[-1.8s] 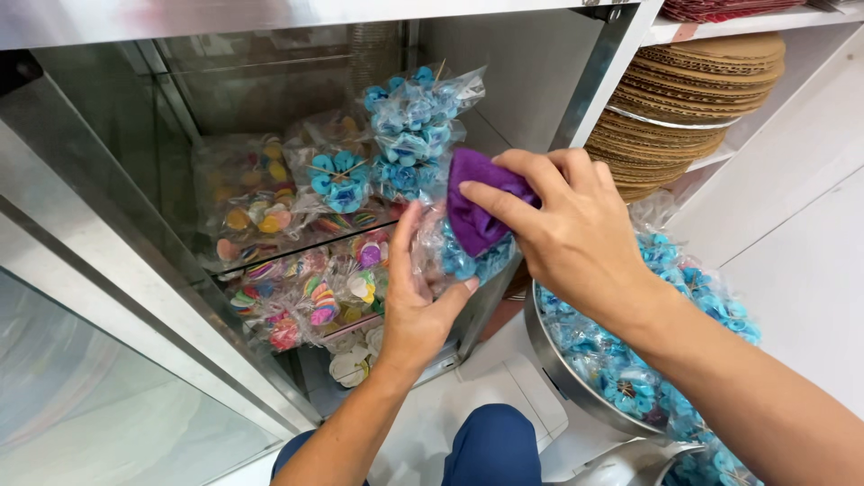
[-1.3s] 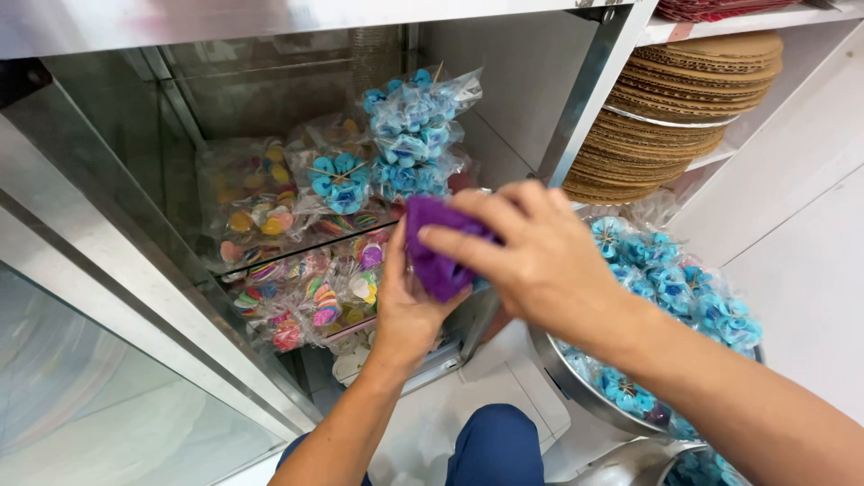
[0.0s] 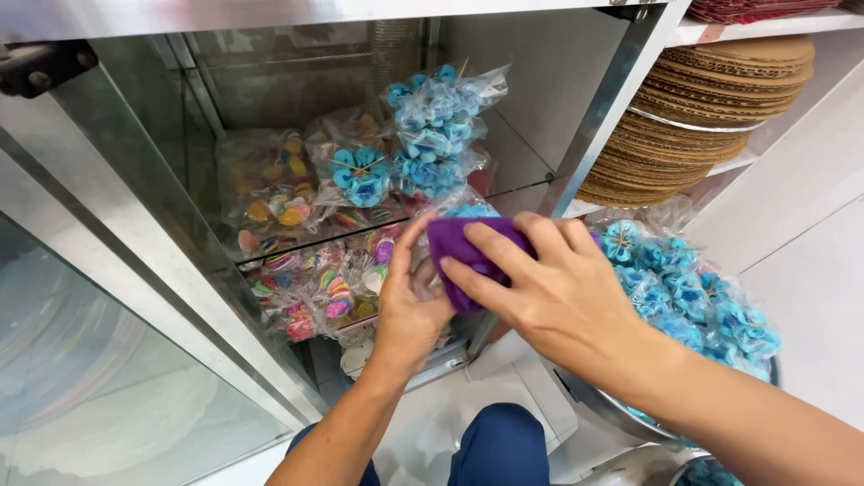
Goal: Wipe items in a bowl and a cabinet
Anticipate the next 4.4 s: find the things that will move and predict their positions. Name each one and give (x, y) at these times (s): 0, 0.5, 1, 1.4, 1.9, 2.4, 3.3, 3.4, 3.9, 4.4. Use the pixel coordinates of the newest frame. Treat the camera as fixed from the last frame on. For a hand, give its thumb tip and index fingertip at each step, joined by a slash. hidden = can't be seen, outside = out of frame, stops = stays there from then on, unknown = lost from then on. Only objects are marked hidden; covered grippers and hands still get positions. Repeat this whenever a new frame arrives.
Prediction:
purple cloth: (473, 259) (470, 256) (466, 259) (500, 222) (536, 248) (489, 237) (467, 305) (482, 304) (460, 270) (491, 278)
bag of blue sugar flowers: (462, 236) (466, 231) (456, 245) (456, 258) (465, 241) (445, 242) (443, 248) (442, 253) (444, 271) (437, 267)
left hand: (476, 288)/(430, 217) (481, 282)/(433, 224) (489, 298)/(436, 226) (470, 305)/(433, 240) (468, 292)/(425, 237) (465, 285)/(411, 204) (421, 281)/(409, 211) (422, 283)/(413, 218) (447, 297)/(432, 239) (419, 285)/(412, 242)
right hand: (496, 267)/(448, 259) (495, 264)/(446, 256) (498, 264)/(455, 246) (536, 232)/(489, 203) (519, 233)/(506, 187) (513, 269)/(488, 211) (503, 294)/(453, 290) (516, 290)/(464, 290) (499, 267)/(450, 248) (532, 277)/(475, 256)

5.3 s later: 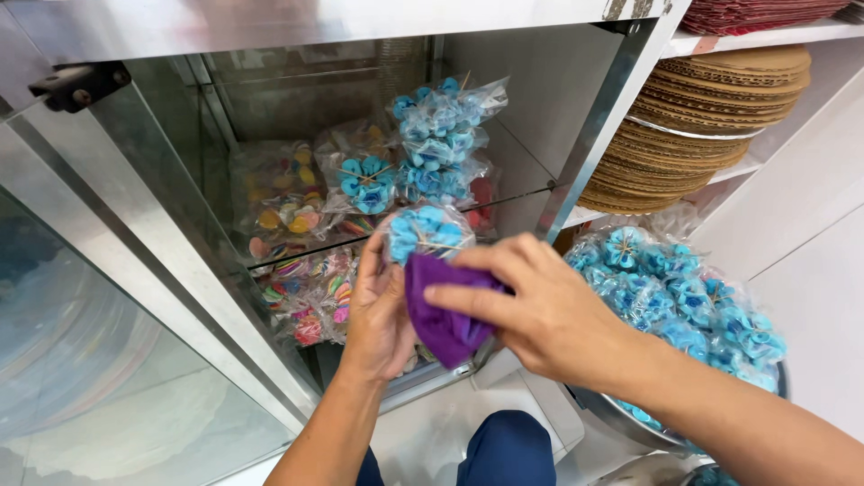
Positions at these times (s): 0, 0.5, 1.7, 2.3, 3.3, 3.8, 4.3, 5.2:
purple cloth: (450, 306) (461, 265) (521, 192) (625, 212) (703, 258) (704, 259) (721, 243) (554, 257)
bag of blue sugar flowers: (427, 244) (427, 243) (371, 164) (353, 168) stops
bag of blue sugar flowers: hidden hidden hidden hidden (665, 346) (665, 339) (659, 317) (523, 239)
left hand: (406, 269)/(389, 223) (432, 277)/(412, 221) (376, 177)/(374, 154) (456, 208)/(453, 197) (645, 389)/(693, 359) (656, 370)/(675, 356) (644, 327)/(638, 309) (514, 260)/(553, 238)
right hand: (486, 305)/(432, 289) (501, 270)/(450, 248) (540, 220)/(524, 175) (633, 236)/(621, 194) (711, 282)/(701, 238) (715, 284)/(701, 240) (725, 270)/(719, 222) (575, 270)/(549, 239)

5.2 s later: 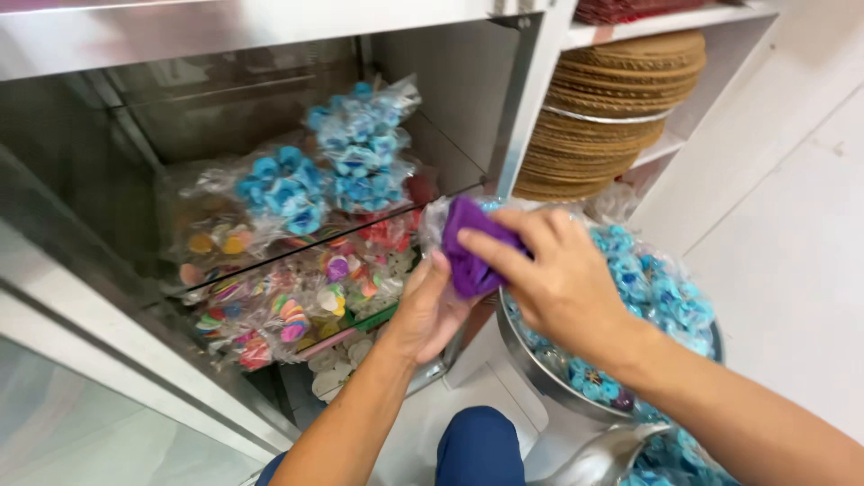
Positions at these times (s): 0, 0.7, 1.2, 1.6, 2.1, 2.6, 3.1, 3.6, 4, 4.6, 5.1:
purple cloth: (475, 247) (428, 242) (432, 223) (394, 283) (405, 234) (432, 247) (391, 292) (415, 230) (412, 278) (479, 232) (473, 227)
bag of blue sugar flowers: (452, 232) (403, 248) (404, 250) (401, 225) (396, 248) (396, 233) (405, 223) (394, 248) (407, 226) (401, 217) (410, 223)
left hand: (440, 254)/(481, 229) (393, 249)/(421, 240) (396, 266)/(384, 224) (383, 254)/(359, 206) (404, 261)/(388, 218) (377, 255)/(358, 210) (386, 253)/(367, 219) (401, 261)/(389, 225) (391, 263)/(372, 225) (373, 247)/(334, 199) (393, 245)/(379, 194)
right hand: (497, 257)/(468, 230) (465, 250)/(415, 220) (470, 232)/(421, 201) (419, 277)/(372, 270) (442, 230)/(393, 213) (465, 241)/(415, 231) (429, 277)/(370, 281) (446, 226)/(403, 209) (432, 273)/(394, 265) (466, 221)/(464, 179) (465, 215)/(470, 159)

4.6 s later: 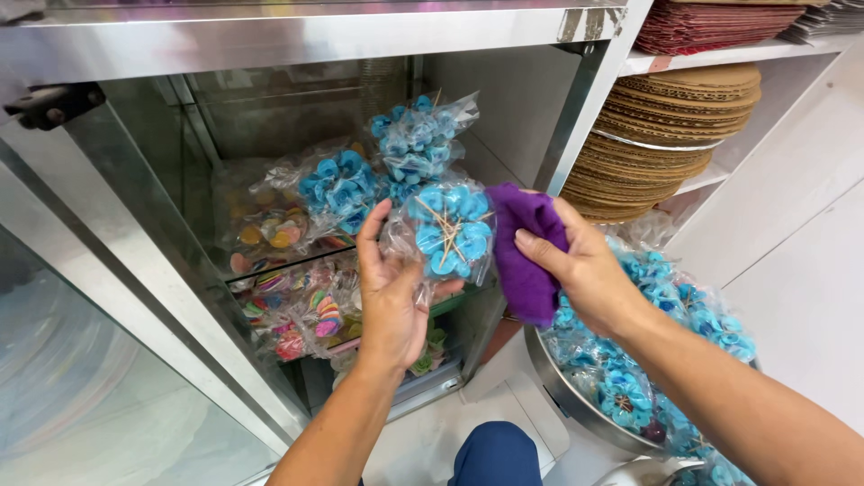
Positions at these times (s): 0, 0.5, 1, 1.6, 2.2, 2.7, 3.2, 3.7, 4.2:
purple cloth: (527, 251) (526, 246) (500, 209) (472, 280) (434, 308) (469, 227) (460, 280) (453, 243) (472, 271)
bag of blue sugar flowers: (448, 229) (461, 236) (465, 237) (432, 225) (435, 229) (445, 257) (421, 228) (435, 245) (427, 232)
left hand: (420, 256)/(386, 207) (441, 256)/(436, 205) (450, 293)/(439, 214) (411, 253)/(410, 232) (423, 265)/(417, 231) (440, 267)/(446, 236) (404, 257)/(414, 241) (445, 270)/(447, 245) (411, 258)/(415, 237)
right hand: (515, 239)/(515, 197) (519, 234)/(529, 179) (518, 237)/(499, 185) (503, 276)/(459, 260) (473, 303)/(421, 289) (504, 238)/(466, 200) (497, 273)/(451, 257) (485, 246)/(449, 220) (513, 267)/(465, 249)

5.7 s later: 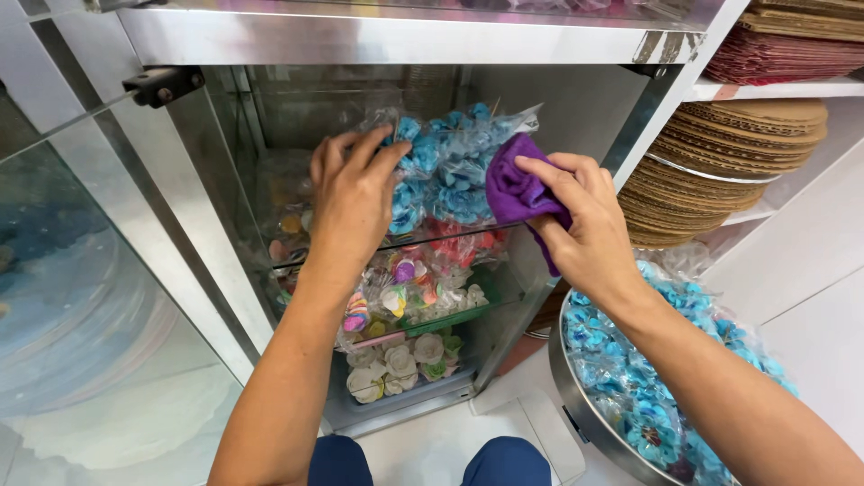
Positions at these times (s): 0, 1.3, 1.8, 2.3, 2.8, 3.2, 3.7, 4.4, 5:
purple cloth: (522, 188) (624, 231) (727, 299) (737, 319) (728, 319) (686, 301) (590, 272) (557, 263) (653, 326)
bag of blue sugar flowers: (401, 146) (381, 156) stops
bag of blue sugar flowers: hidden (621, 348) (621, 348) (683, 358) (683, 362) (646, 314) (580, 288) (534, 281) (624, 334)
left hand: (395, 171)/(406, 147) (507, 247)/(514, 222) (631, 360)/(635, 338) (670, 377)/(633, 336) (650, 367)/(637, 353) (606, 332)/(594, 310) (563, 321)/(545, 283) (520, 309)/(500, 275) (587, 358)/(580, 323)
right hand: (531, 211)/(522, 159) (635, 262)/(624, 210) (726, 327)/(727, 276) (739, 345)/(740, 295) (729, 346)/(728, 294) (690, 328)/(684, 275) (611, 301)/(594, 249) (585, 281)/(559, 240) (684, 356)/(650, 303)

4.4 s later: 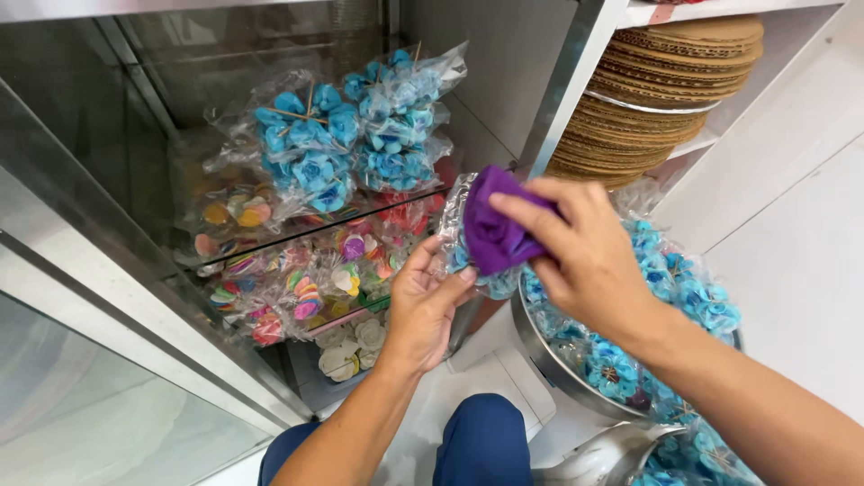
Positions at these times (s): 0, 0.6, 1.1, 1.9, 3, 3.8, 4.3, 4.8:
purple cloth: (502, 221) (605, 272) (672, 311) (625, 343) (632, 303) (615, 314) (631, 305) (609, 265)
bag of blue sugar flowers: (478, 246) (576, 286) (650, 328) (627, 328) (627, 304) (624, 291) (612, 295) (610, 296)
left hand: (474, 273)/(452, 239) (547, 310)/(538, 275) (603, 346)/(597, 314) (600, 340)/(593, 312) (590, 326)/(583, 296) (581, 316)/(570, 287) (574, 327)/(565, 297) (569, 308)/(558, 281)
right hand: (533, 236)/(500, 197) (636, 297)/(601, 249) (681, 335)/(671, 296) (645, 363)/(620, 332) (653, 319)/(626, 287) (638, 332)/(608, 304) (656, 321)/(626, 292) (634, 282)/(608, 255)

